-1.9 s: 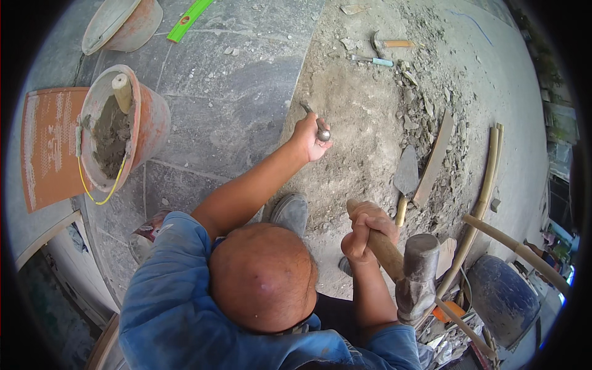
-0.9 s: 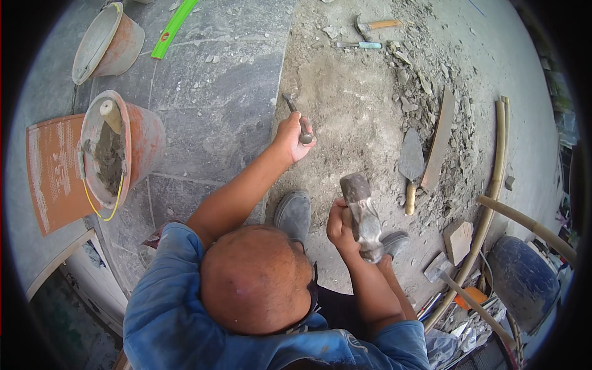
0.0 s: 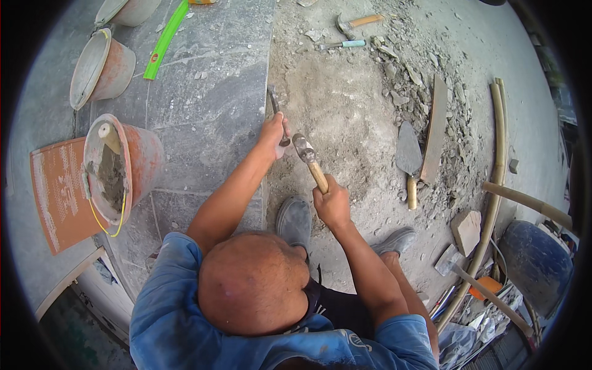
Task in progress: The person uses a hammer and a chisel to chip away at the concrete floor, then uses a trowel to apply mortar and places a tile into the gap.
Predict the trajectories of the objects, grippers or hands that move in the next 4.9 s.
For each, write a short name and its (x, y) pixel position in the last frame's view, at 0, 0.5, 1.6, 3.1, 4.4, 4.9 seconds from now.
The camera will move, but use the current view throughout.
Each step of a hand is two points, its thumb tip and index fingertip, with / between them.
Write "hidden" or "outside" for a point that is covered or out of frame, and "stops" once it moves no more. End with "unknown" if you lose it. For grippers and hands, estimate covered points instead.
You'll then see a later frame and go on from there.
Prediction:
ball-peen hammer with wooden handle: (311, 164) (334, 217) (365, 184) (297, 232) (301, 179) (314, 188)
steel chisel: (278, 115) (284, 118) (282, 137) (275, 132) (277, 124) (277, 111)
left hand: (281, 110)/(287, 118) (284, 114)/(289, 121) (283, 131)/(291, 139) (275, 126)/(282, 134) (276, 120)/(283, 127) (277, 107)/(283, 116)
right hand: (321, 192)/(322, 184) (319, 204)/(327, 195) (343, 202)/(352, 189) (305, 225)/(312, 211) (313, 199)/(317, 194) (320, 198)/(324, 193)

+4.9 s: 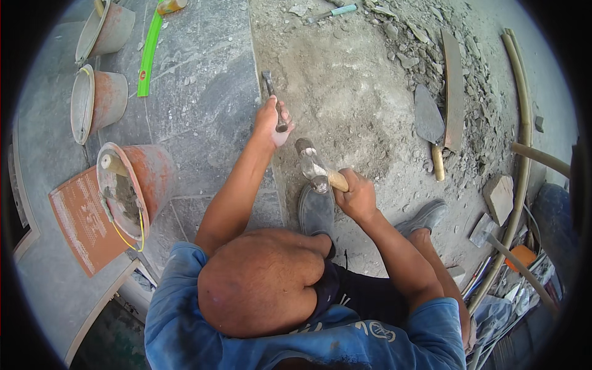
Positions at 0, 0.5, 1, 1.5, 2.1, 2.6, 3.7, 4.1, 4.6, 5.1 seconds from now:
ball-peen hammer with wooden handle: (327, 176) (317, 147) (311, 128) (312, 138) (324, 156) (302, 108) (396, 94) (383, 82) (423, 162) (386, 155)
steel chisel: (275, 102) (273, 95) (272, 84) (272, 90) (272, 78) (269, 63) (314, 224) (295, 213) (296, 124) (296, 119)
left hand: (274, 98)/(282, 106) (272, 90)/(281, 96) (270, 80)/(279, 85) (268, 82)/(278, 88) (269, 72)/(278, 76) (269, 65)/(280, 71) (326, 236)/(325, 215) (309, 214)/(304, 203) (308, 133)/(310, 125) (316, 107)/(303, 122)
right hand: (335, 186)/(339, 180) (334, 172)/(338, 167) (331, 160)/(334, 154) (328, 153)/(331, 148) (325, 147)/(330, 141) (319, 134)/(326, 129) (398, 133)/(395, 128) (387, 123)/(381, 116) (400, 188)/(399, 186) (351, 196)/(356, 185)

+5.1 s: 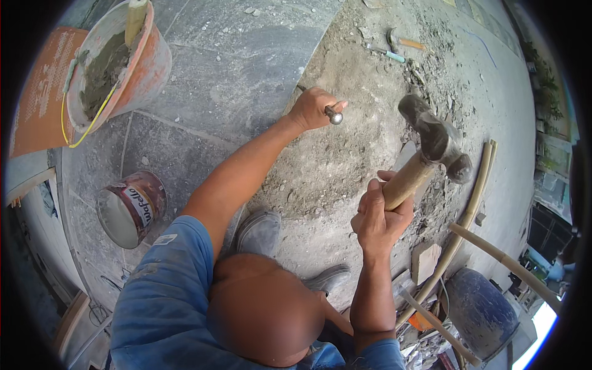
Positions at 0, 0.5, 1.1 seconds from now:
ball-peen hammer with wooden handle: (419, 164) (359, 192) (316, 163)
steel chisel: (321, 105) (311, 108) (305, 103)
left hand: (346, 106)/(325, 111) (336, 105)/(315, 111) (323, 123)/(310, 123)
right hand: (374, 185)/(377, 179) (333, 188)/(333, 199) (312, 187)/(321, 183)

